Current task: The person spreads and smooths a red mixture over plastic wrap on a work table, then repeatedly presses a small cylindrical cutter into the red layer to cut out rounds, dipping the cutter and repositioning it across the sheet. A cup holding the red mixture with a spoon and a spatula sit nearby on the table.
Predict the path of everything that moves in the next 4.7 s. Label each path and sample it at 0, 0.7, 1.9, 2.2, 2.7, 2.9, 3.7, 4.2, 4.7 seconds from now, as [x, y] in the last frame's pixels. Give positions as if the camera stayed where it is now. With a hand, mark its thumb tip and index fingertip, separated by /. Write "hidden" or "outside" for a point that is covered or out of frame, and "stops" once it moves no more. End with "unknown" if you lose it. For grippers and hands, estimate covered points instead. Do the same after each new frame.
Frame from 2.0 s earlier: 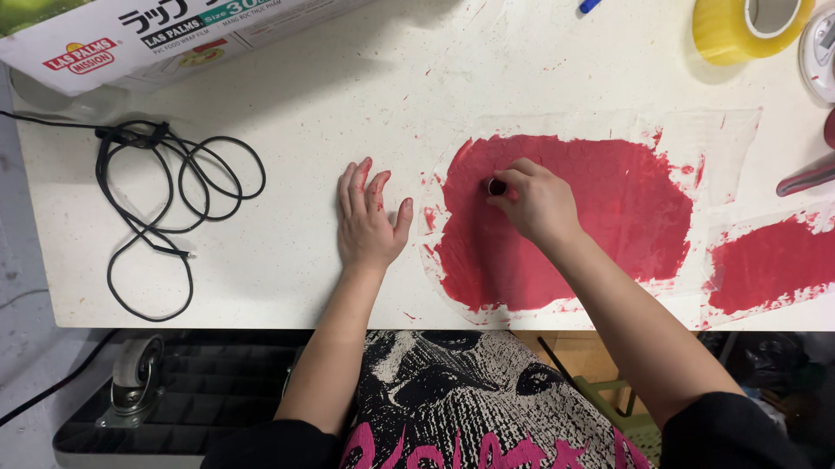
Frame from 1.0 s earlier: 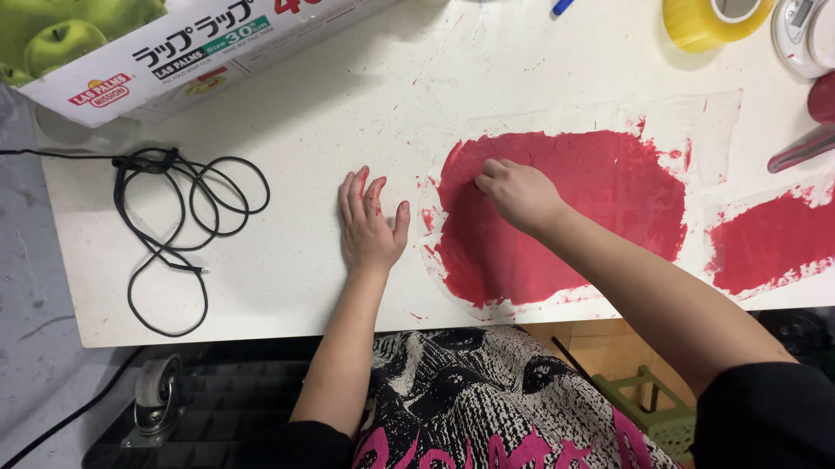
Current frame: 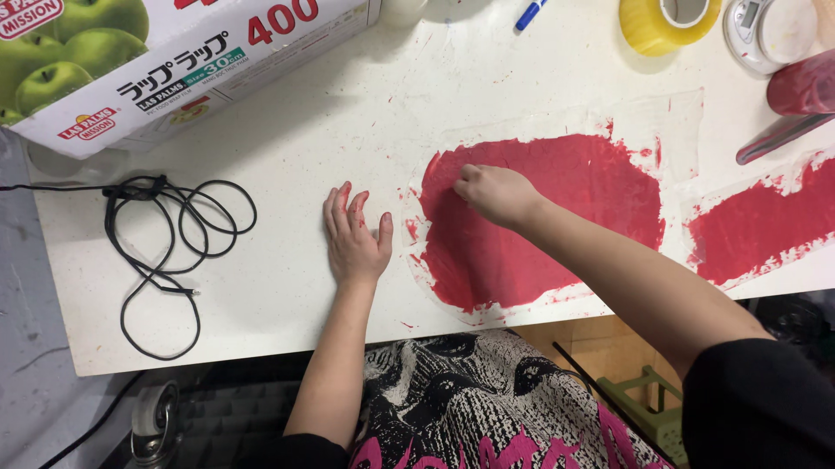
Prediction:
small metal cylindrical cutter: hidden [487, 192] [476, 191] [474, 189] [477, 191] [516, 177] [492, 186] stops
right hand: [458, 193]/[450, 187] [476, 196]/[471, 178] [464, 199]/[468, 185] [467, 195]/[465, 184] [462, 199]/[475, 184] [498, 184]/[507, 168] [486, 195]/[489, 180] [483, 191]/[488, 186] [482, 189]/[488, 183]

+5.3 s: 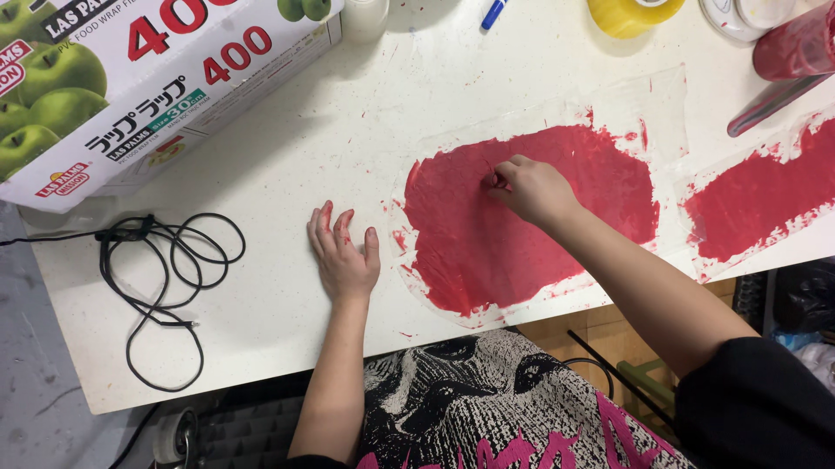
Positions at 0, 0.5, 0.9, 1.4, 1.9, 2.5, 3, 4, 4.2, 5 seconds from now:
small metal cylindrical cutter: [494, 180] [496, 182] [492, 182] [487, 182] [519, 178] [510, 180] [510, 181] [506, 180] [530, 175] [522, 178]
right hand: [488, 190]/[494, 177] [485, 193]/[497, 178] [484, 192]/[494, 178] [483, 191]/[492, 181] [506, 186]/[513, 173] [506, 191]/[510, 176] [503, 191]/[506, 174] [505, 184]/[504, 178] [522, 183]/[521, 169] [516, 187]/[517, 175]

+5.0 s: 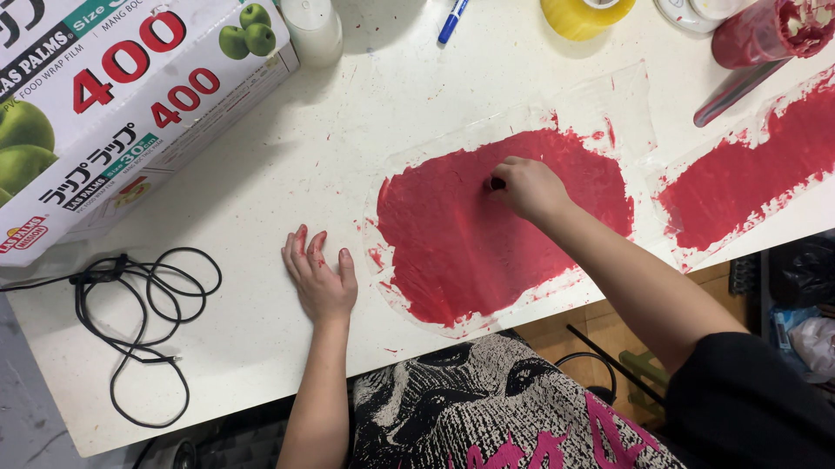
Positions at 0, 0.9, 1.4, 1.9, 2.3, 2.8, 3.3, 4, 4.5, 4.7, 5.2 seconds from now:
small metal cylindrical cutter: [496, 184] [486, 184] [517, 181] [510, 178] [508, 180] [505, 178] [501, 177] [505, 177] [523, 178] stops
right hand: [491, 192]/[491, 181] [485, 186]/[489, 182] [510, 185]/[507, 167] [509, 188]/[505, 166] [508, 188]/[505, 170] [505, 183]/[501, 174] [502, 180]/[502, 176] [504, 181]/[496, 176] [522, 190]/[518, 176] stops

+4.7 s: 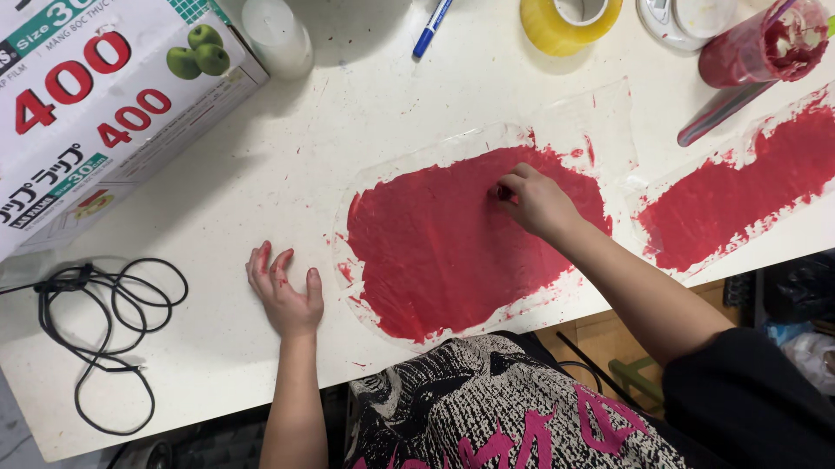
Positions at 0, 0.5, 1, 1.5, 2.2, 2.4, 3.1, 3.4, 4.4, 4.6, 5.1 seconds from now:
small metal cylindrical cutter: [501, 193] [499, 195] [500, 196] [497, 190] [505, 186] [523, 189] [509, 191] [506, 191] [543, 179] [555, 189] [534, 195]
right hand: [501, 204]/[499, 189] [505, 205]/[498, 190] [503, 206]/[495, 191] [497, 199]/[500, 188] [502, 197]/[502, 189] [520, 201]/[518, 181] [512, 201]/[512, 189] [509, 202]/[512, 192] [541, 193]/[542, 178] [547, 201]/[548, 180] [532, 207]/[538, 193]

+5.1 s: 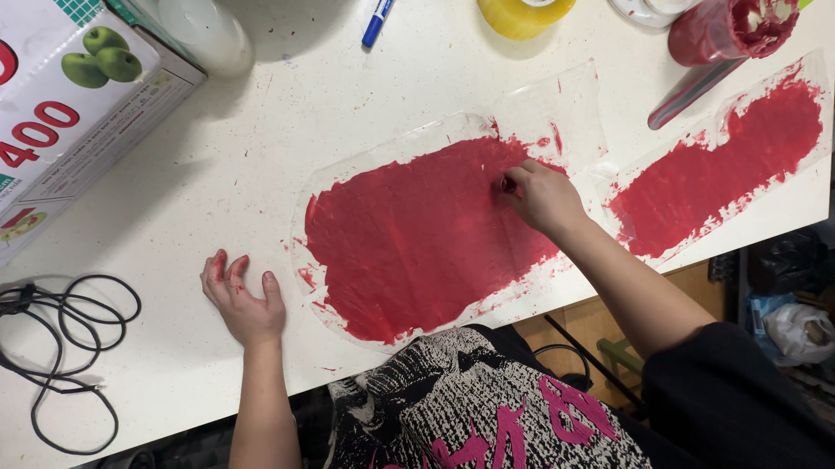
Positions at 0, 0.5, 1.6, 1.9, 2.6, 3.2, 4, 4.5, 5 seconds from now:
small metal cylindrical cutter: [505, 185] [503, 185] [498, 179] [536, 171] [516, 184] [512, 182] [544, 172] [532, 183] [530, 183]
left hand: [269, 274]/[249, 263] [269, 272]/[249, 262] [269, 261]/[245, 251] [268, 264]/[243, 254] [267, 270]/[232, 256] [267, 268]/[232, 254] [265, 271]/[237, 259] stops
right hand: [503, 198]/[508, 183] [504, 194]/[509, 183] [495, 190]/[500, 182] [528, 183]/[534, 175] [514, 195]/[518, 183] [511, 193]/[522, 183] [537, 185]/[540, 171] [527, 195]/[531, 178] [527, 194]/[531, 180]

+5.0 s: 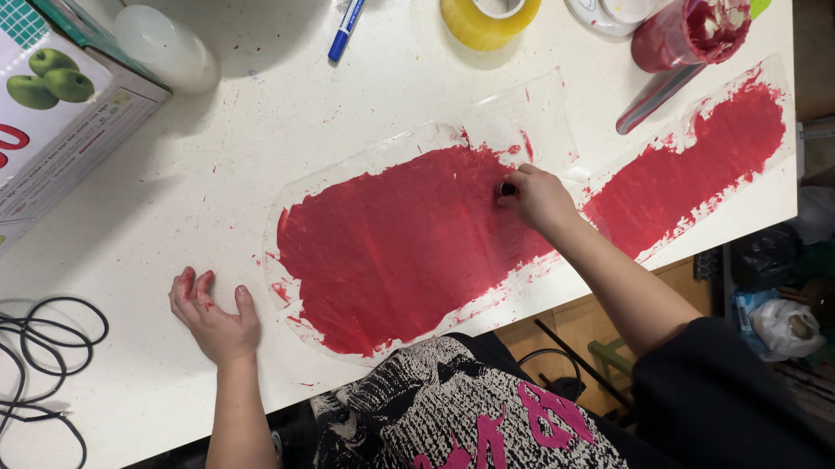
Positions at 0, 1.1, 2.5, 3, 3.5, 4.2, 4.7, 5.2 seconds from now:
small metal cylindrical cutter: [506, 190] [524, 183] [512, 176] [532, 178] [520, 191] [516, 192] [513, 192] [552, 191]
right hand: [504, 201]/[507, 187] [521, 196]/[522, 186] [515, 184]/[520, 179] [526, 185]/[532, 177] [518, 204]/[523, 190] [516, 204]/[524, 193] [515, 200]/[518, 194] [545, 201]/[550, 184]

